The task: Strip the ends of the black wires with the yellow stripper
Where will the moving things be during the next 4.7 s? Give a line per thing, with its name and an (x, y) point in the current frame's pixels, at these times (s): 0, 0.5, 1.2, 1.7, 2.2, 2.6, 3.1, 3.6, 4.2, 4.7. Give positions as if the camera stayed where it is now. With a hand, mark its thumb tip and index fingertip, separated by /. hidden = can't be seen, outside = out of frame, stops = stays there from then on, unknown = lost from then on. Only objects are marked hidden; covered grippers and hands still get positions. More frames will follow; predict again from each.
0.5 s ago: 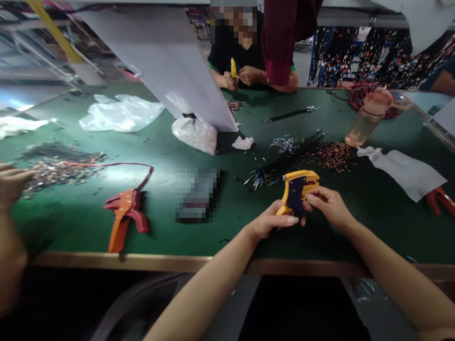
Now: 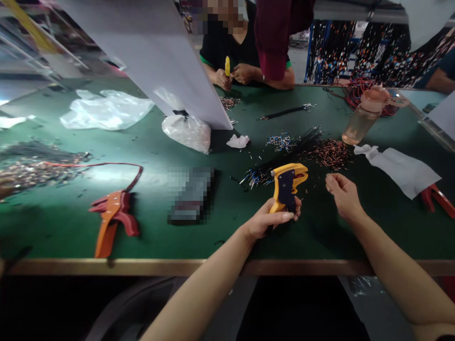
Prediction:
yellow and navy wire stripper: (286, 186) (287, 186) (276, 176) (261, 169) (276, 176) (283, 180) (292, 187) (288, 186) stops
short black wire: (328, 176) (305, 194) hidden hidden hidden hidden hidden hidden hidden hidden
short black wire: hidden hidden hidden hidden (319, 182) (322, 187) (321, 191) stops
left hand: (290, 218)/(299, 205) (293, 217)/(301, 209) (288, 204)/(293, 193) (276, 195)/(283, 183) (285, 205)/(296, 191) (286, 213)/(303, 195) (293, 217)/(306, 204) (291, 214)/(303, 204) (296, 213)/(296, 211) (298, 211)/(288, 219)
right hand: (320, 178)/(322, 187) (303, 195)/(305, 201) (327, 174)/(326, 166) (304, 213)/(290, 206) (317, 188)/(314, 182) (317, 189)/(315, 193) (314, 192)/(312, 197) (311, 194)/(309, 199) stops

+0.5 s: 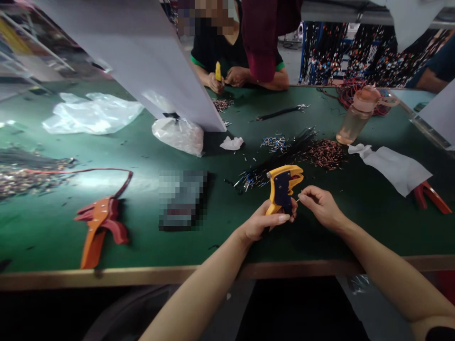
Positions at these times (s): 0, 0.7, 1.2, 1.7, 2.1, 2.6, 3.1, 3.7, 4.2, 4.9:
yellow and navy wire stripper: (282, 188) (269, 178) (254, 171) (270, 177) (277, 182) (286, 189) (282, 187) (282, 189) (282, 189) (278, 185)
short black wire: hidden hidden hidden (313, 183) (317, 188) (315, 192) stops
left hand: (287, 219)/(296, 210) (283, 205)/(288, 194) (269, 197)/(278, 184) (279, 207)/(291, 193) (281, 215)/(297, 196) (287, 219)/(301, 205) (285, 215)/(298, 206) (291, 214)/(291, 212) (293, 212)/(283, 220) (285, 215)/(294, 202)
right hand: (298, 196)/(300, 202) (322, 175)/(321, 166) (299, 214)/(285, 208) (311, 189)/(309, 182) (312, 190)/(309, 194) (308, 193)/(306, 198) (305, 195)/(303, 200) stops

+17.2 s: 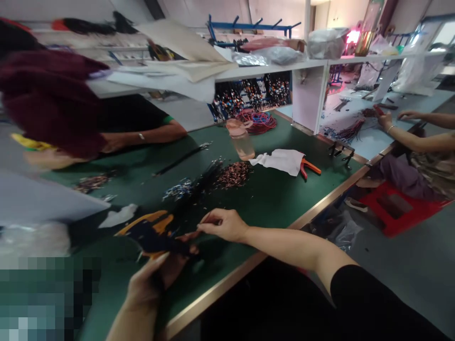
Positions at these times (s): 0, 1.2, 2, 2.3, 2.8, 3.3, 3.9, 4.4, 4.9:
yellow and navy wire stripper: (148, 237) (159, 229) (185, 220) (181, 218) (183, 219) (189, 223) (191, 225) (176, 221) (183, 222)
short black wire: (209, 221) (209, 211) (225, 196) (217, 204) (211, 210) (212, 212) (212, 212) (213, 209) (208, 212)
left hand: (166, 249)/(182, 242) (183, 240)/(195, 231) (184, 238)/(208, 223) (184, 236)/(208, 221) (189, 234)/(207, 231) (199, 235)/(205, 239) (202, 235)/(203, 245) (191, 237)/(203, 226) (194, 239)/(207, 227)
right hand: (192, 231)/(196, 228) (195, 223)/(198, 223) (216, 202)/(215, 204) (208, 211)/(203, 215) (200, 218)/(196, 224) (200, 219)/(198, 224) (199, 220)/(199, 226) (202, 216)/(203, 218) (198, 220)/(197, 223)

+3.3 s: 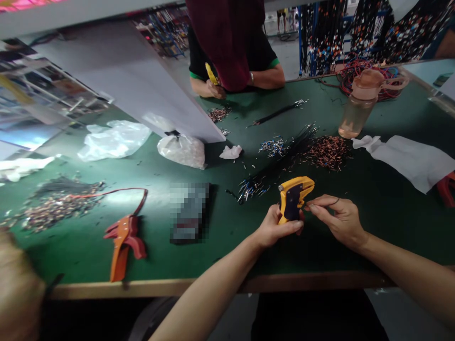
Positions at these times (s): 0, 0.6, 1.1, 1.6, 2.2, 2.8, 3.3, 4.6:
yellow and navy wire stripper: (293, 199) (293, 202) (281, 189) (289, 195) (287, 197) (275, 192) (266, 183) (270, 184)
short black wire: (323, 204) (324, 205) (326, 202) (322, 203) (323, 204) (319, 201) (328, 185) hidden
left hand: (306, 225)/(301, 224) (307, 226)/(297, 228) (295, 219)/(299, 205) (301, 228)/(305, 211) (301, 219)/(294, 222) (288, 220)/(298, 202) (284, 209)/(292, 192) (278, 205)/(295, 192)
right hand: (309, 206)/(305, 210) (310, 207)/(306, 213) (313, 204)/(311, 204) (310, 208)/(306, 209) (310, 207)/(307, 208) (308, 204)/(306, 205) (319, 190)/(318, 193) (314, 209)/(314, 215)

